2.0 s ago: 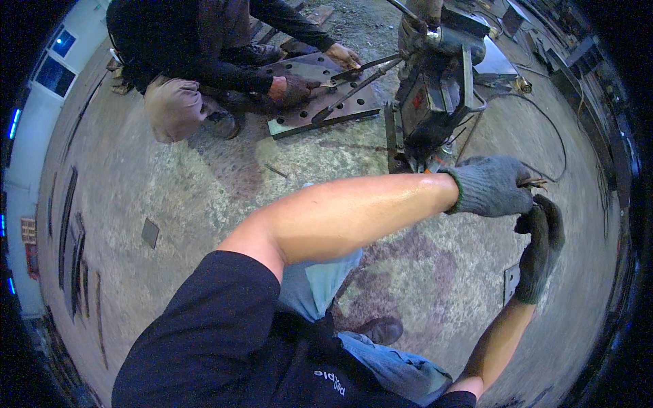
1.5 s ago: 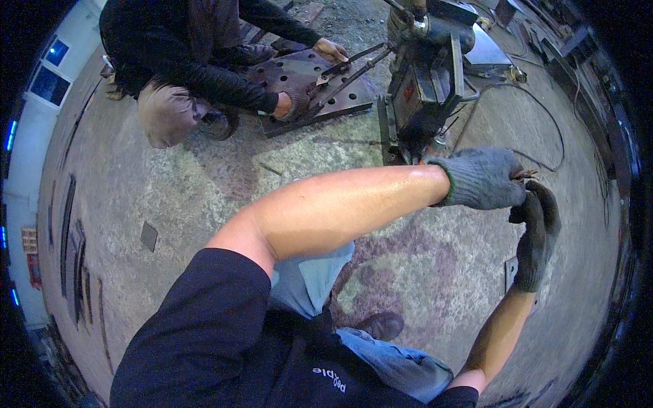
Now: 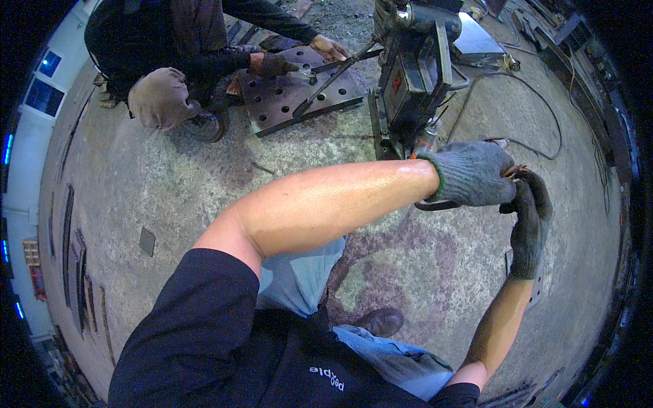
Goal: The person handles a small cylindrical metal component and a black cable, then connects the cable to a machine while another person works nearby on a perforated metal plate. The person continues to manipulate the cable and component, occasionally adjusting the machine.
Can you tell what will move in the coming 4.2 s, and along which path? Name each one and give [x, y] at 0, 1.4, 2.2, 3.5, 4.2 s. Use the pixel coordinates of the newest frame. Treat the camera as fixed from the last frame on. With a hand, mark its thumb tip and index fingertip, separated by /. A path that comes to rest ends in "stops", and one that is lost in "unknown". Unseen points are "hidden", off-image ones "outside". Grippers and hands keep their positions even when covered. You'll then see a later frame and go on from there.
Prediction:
black power cable with stripped wire ends: [434, 206] [424, 194] [335, 125] [335, 125] [382, 119]
magnetic drill press: [414, 73] [414, 73] [401, 55] [416, 46] [430, 39]
left hand: [511, 191]/[496, 179] [484, 180]/[471, 174] [332, 77]/[326, 81] [315, 97]/[311, 101] [393, 49]/[410, 62]
right hand: [522, 181]/[516, 169] [524, 163]/[514, 145] [428, 49]/[432, 61] [415, 48]/[411, 57] [407, 79]/[428, 65]

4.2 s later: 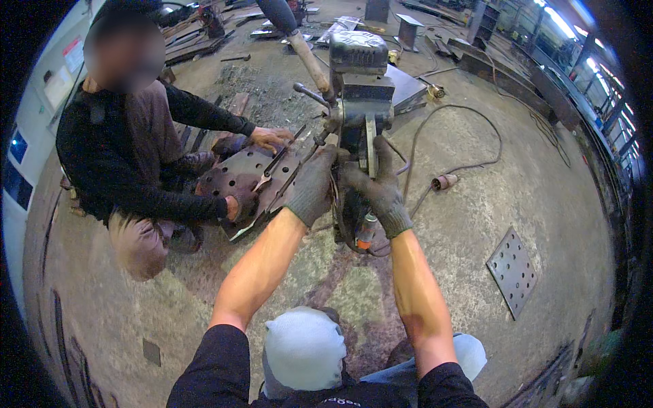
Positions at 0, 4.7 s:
black power cable with stripped wire ends: [340, 219] [442, 286]
magnetic drill press: [360, 133] [387, 166]
left hand: [332, 147]/[349, 153] [460, 124]/[429, 124]
right hand: [350, 171]/[364, 148] [395, 318]/[390, 320]

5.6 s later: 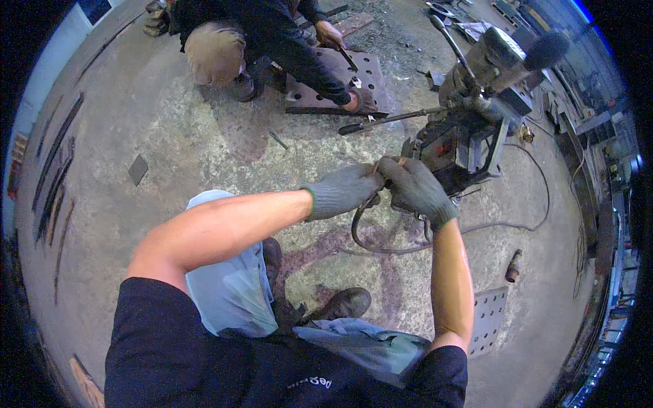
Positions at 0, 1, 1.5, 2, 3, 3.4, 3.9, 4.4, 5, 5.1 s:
black power cable with stripped wire ends: [362, 245] [359, 225] [368, 199] [365, 198] [369, 198] [369, 189] [365, 189] [365, 191] stops
left hand: [385, 180]/[375, 188] [374, 157]/[370, 166] [373, 132]/[377, 134] [374, 125]/[371, 141] [363, 127]/[358, 143] [372, 121]/[367, 135] [370, 120]/[362, 134] [369, 120]/[363, 136] [374, 122]/[380, 127] [373, 122]/[381, 125]
right hand: [383, 160]/[383, 177] [386, 136]/[381, 139] [388, 123]/[381, 121] [382, 130]/[377, 137] [374, 137]/[377, 133] [393, 125]/[386, 121] [384, 136]/[386, 124] [389, 127]/[386, 120] [403, 115]/[393, 122] [406, 117]/[396, 120]

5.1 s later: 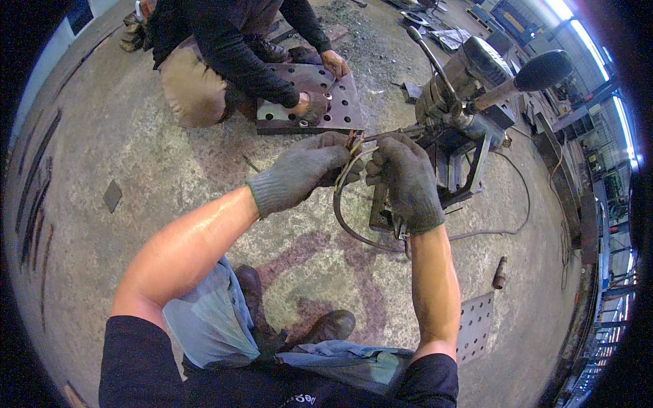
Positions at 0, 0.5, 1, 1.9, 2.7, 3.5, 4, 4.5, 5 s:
left hand: [349, 150]/[357, 151] [349, 158]/[348, 161] [352, 164]/[346, 171] [343, 147]/[348, 154] [354, 171]/[347, 172] [345, 166]/[336, 174] [341, 189]/[334, 186] [353, 165]/[349, 177] [351, 173]/[344, 183]
right hand: [384, 143]/[373, 145] [373, 159]/[369, 145] [372, 159]/[365, 153] [373, 157]/[369, 161] [371, 161]/[362, 162] [361, 166]/[358, 163] [340, 185]/[336, 165] [371, 162]/[366, 153] [364, 175]/[364, 169]

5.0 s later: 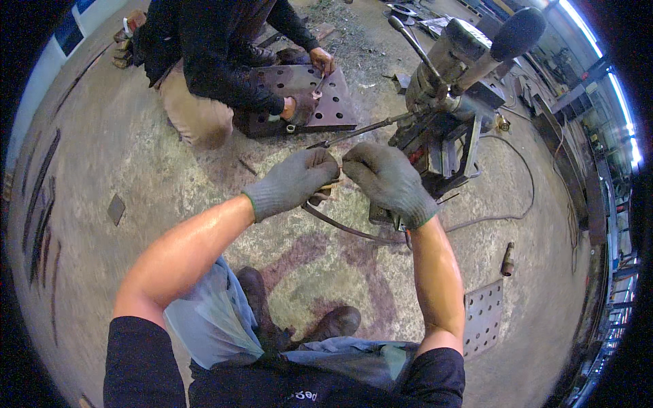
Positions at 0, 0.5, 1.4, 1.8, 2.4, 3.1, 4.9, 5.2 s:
black power cable with stripped wire ends: [335, 224] [331, 224] [327, 212] [321, 213] [326, 218] [326, 218] [346, 229] [347, 218]
left hand: [339, 167]/[333, 177] [331, 162]/[330, 171] [319, 149]/[311, 154] [315, 142]/[310, 143] [314, 137]/[312, 140] [306, 131]/[305, 144] [304, 157]/[302, 148] [294, 127]/[306, 147]
right hand: [352, 167]/[353, 162] [338, 164]/[329, 148] [310, 175]/[307, 174] [316, 159]/[306, 175] [310, 165]/[304, 167] [308, 157]/[306, 164] [319, 162]/[317, 174] [316, 153]/[313, 151]

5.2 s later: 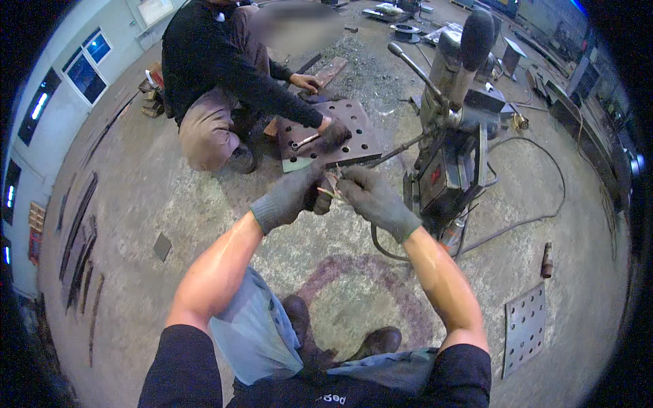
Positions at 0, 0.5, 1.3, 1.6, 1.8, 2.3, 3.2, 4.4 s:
black power cable with stripped wire ends: [375, 241] [374, 248] [368, 243] [366, 243] [363, 245] [364, 248] [364, 235] [350, 248]
left hand: [319, 165]/[333, 181] [321, 179]/[324, 185] [321, 176]/[320, 167] [325, 172]/[325, 177] [326, 176]/[322, 186] [321, 176]/[319, 187] [325, 175]/[334, 175] [343, 204]/[337, 205]
right hand: [340, 186]/[339, 184] [333, 191]/[332, 200] [330, 185]/[330, 196] [334, 183]/[331, 189] [329, 190]/[327, 197] [324, 195]/[325, 203] [339, 172]/[335, 189] [341, 200]/[342, 195]

